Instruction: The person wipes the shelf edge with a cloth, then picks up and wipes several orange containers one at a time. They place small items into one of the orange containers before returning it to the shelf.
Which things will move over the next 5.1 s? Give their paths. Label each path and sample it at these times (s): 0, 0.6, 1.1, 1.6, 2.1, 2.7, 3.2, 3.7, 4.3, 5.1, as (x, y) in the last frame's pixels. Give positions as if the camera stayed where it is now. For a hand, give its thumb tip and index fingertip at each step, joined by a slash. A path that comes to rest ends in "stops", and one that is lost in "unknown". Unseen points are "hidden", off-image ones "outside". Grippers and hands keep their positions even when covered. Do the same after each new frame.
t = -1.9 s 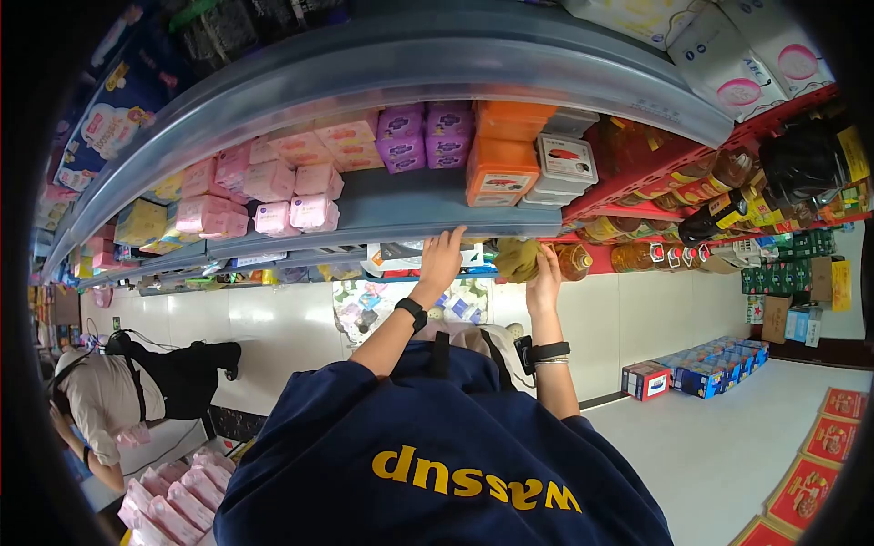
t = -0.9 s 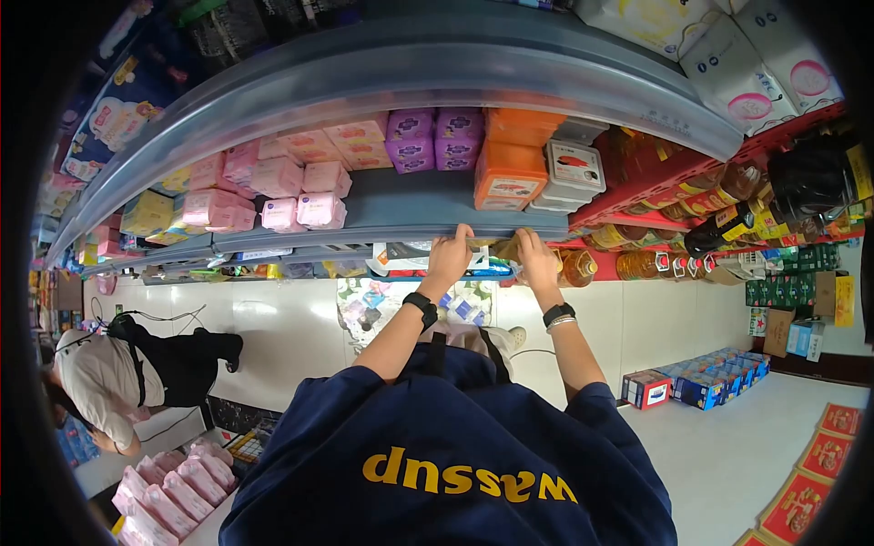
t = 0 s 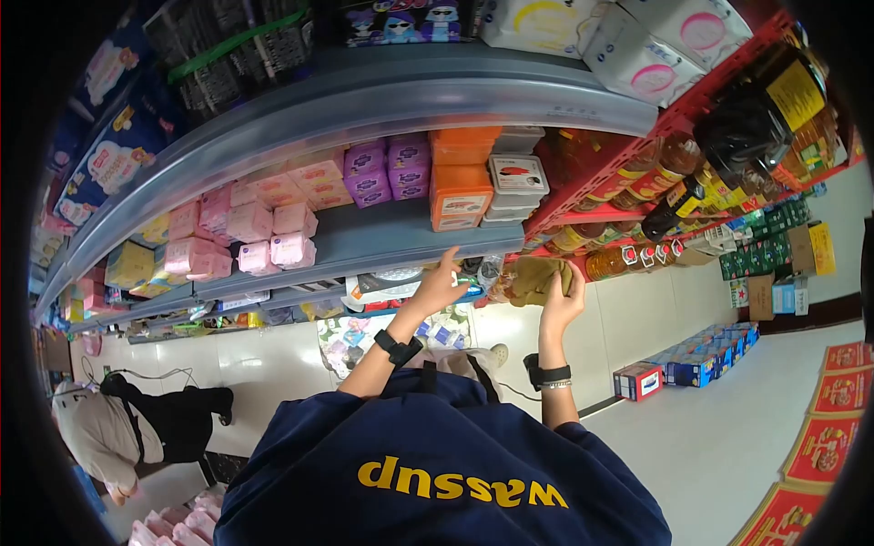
olive-yellow cloth: (538, 280) (508, 286) (542, 207) (314, 146) (308, 153) (561, 126) (467, 137) (368, 136) (417, 130) (660, 148)
left hand: (467, 286)/(456, 251) (492, 288)/(497, 273) (354, 241)/(342, 208) (272, 165)/(253, 128) (286, 162)/(257, 125) stops
right hand: (557, 273)/(567, 263) (529, 302)/(549, 271) (525, 229)/(548, 192) (340, 182)/(290, 126) (329, 190)/(292, 129) (553, 150)/(572, 90) (467, 159)/(456, 118) (363, 172)/(340, 117) (425, 143)/(419, 84) (649, 155)/(677, 123)

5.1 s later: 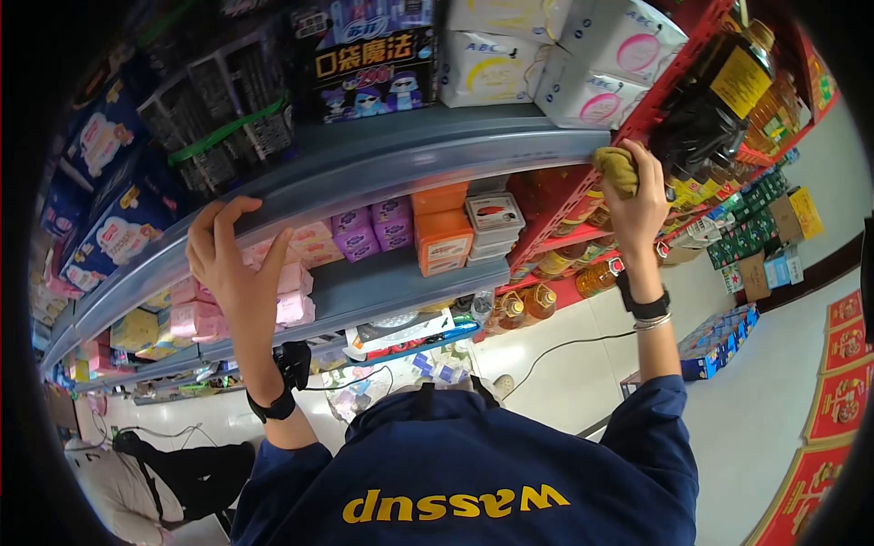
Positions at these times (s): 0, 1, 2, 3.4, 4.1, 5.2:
olive-yellow cloth: (616, 169) (539, 242) (536, 239) (468, 306) (446, 310) (478, 296)
left hand: (283, 234)/(252, 203) (409, 348)/(396, 330) (468, 361)/(466, 347) (410, 323)/(411, 300) (416, 320)/(411, 301) (415, 325)/(412, 315)
right hand: (608, 177)/(628, 143) (524, 238)/(557, 228) (520, 232)/(558, 223) (476, 319)/(470, 290) (456, 318)/(443, 293) (489, 293)/(479, 282)

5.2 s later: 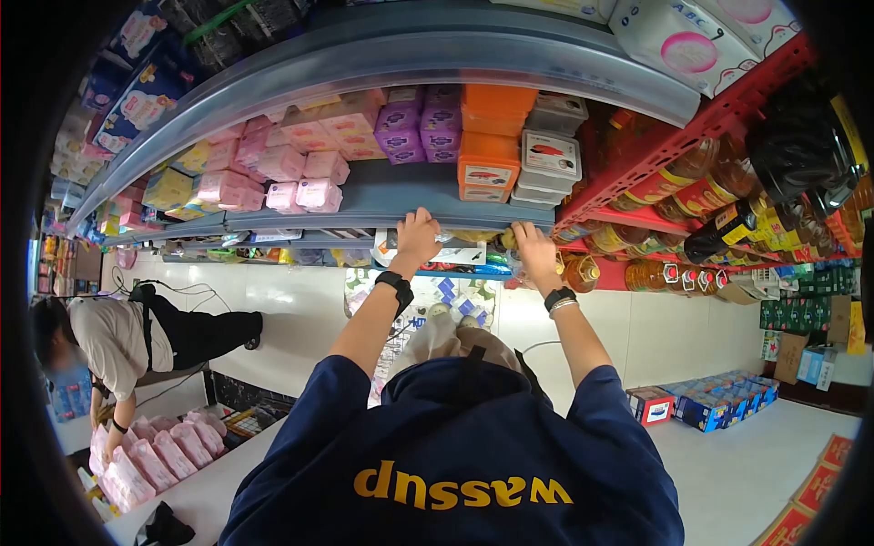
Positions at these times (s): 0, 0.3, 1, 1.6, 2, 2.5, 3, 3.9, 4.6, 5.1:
olive-yellow cloth: (511, 239) (548, 242) (440, 234) (546, 241) (576, 239) (534, 312) (562, 298) (559, 198) (554, 101) (524, 219)
left hand: (436, 246)/(436, 235) (437, 246)/(438, 233) (433, 240)/(432, 229) (437, 246)/(437, 237) (439, 248)/(439, 235) (452, 324)/(452, 313) (412, 248)/(408, 226) (318, 98)/(301, 61) (319, 98)/(302, 57) (418, 222)/(411, 159)
right hand: (523, 241)/(517, 225) (558, 245)/(554, 229) (446, 240)/(439, 217) (553, 247)/(551, 227) (576, 238)/(589, 221) (553, 291)/(550, 288) (564, 288)/(576, 276) (544, 218)/(574, 172) (572, 125)/(560, 83) (545, 197)/(577, 148)

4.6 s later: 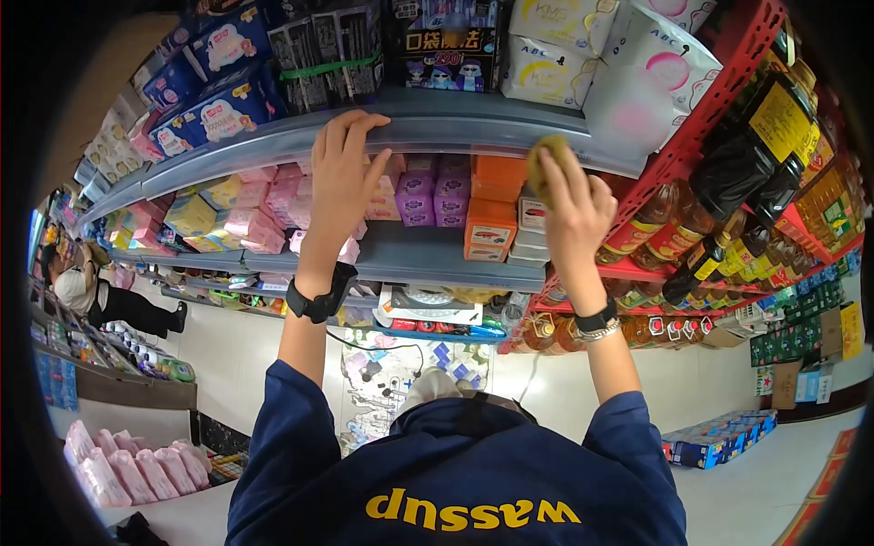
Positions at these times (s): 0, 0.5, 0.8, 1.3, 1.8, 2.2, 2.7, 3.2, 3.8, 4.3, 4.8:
olive-yellow cloth: (545, 167) (526, 250) (585, 203) (538, 133) (782, 69) (751, 63) (684, 163) (651, 197) (597, 263) (563, 270) (534, 276)
left hand: (387, 152)/(382, 119) (455, 246)/(451, 204) (470, 318)/(483, 283) (464, 322)/(471, 303) (431, 331)/(437, 313) (445, 335)/(451, 318) (443, 348)/(454, 333) (466, 355)/(474, 340) (450, 354)/(456, 341) (436, 366)/(441, 353) (428, 352)/(432, 341)
right hand: (557, 184)/(549, 154) (540, 233)/(561, 198) (589, 204)/(617, 167) (505, 138)/(501, 99) unknown

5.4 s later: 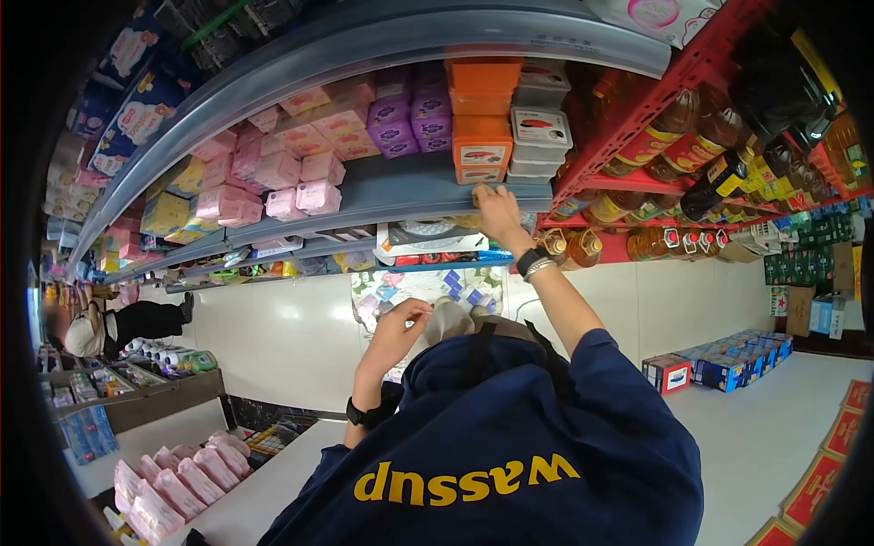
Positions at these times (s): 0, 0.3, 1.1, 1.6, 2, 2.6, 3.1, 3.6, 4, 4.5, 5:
olive-yellow cloth: (481, 198) (492, 194) (533, 224) (536, 226) (514, 202) (496, 201) (393, 195) (413, 187) (428, 175) (385, 194) (394, 197)
left hand: (426, 317)/(429, 310) (415, 316)/(414, 312) (420, 301)/(420, 294) (426, 305)/(429, 299) (423, 287)/(421, 273) (365, 224)/(363, 200) (357, 223)/(359, 204) (356, 225)/(358, 206) (354, 222)/(356, 205) (353, 220)/(346, 193) (351, 221)/(349, 195)
right hand: (485, 205)/(478, 195) (497, 202)/(493, 194) (539, 189)/(556, 172) (540, 192)/(558, 166) (515, 205)/(517, 188) (495, 212)/(499, 185) (378, 204)/(379, 188) (399, 187)/(402, 176) (422, 184)/(420, 173) (390, 203)/(379, 188) (393, 201)/(377, 192)

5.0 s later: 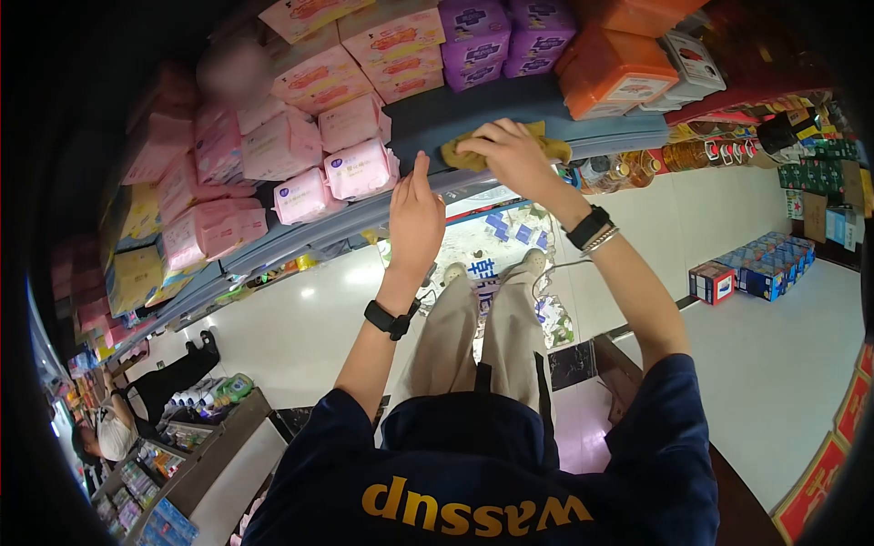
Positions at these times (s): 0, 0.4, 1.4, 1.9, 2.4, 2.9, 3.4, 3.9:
olive-yellow cloth: (494, 149) (557, 137) (501, 140) (507, 137) (472, 135) (466, 140) (512, 131) (477, 135)
left hand: (431, 196)/(422, 157) (431, 198)/(425, 160) (438, 210)/(440, 182) (368, 230)/(372, 213) (372, 234)/(375, 219) (370, 225)/(364, 203) (365, 226)/(363, 208) (406, 270)/(409, 253)
right hand: (492, 154)/(466, 144) (555, 152)/(539, 132) (445, 140)/(439, 123) (463, 129)/(462, 109) (408, 127)/(397, 109) (438, 168)/(426, 153) (505, 142)/(498, 133) (435, 153)/(417, 128)

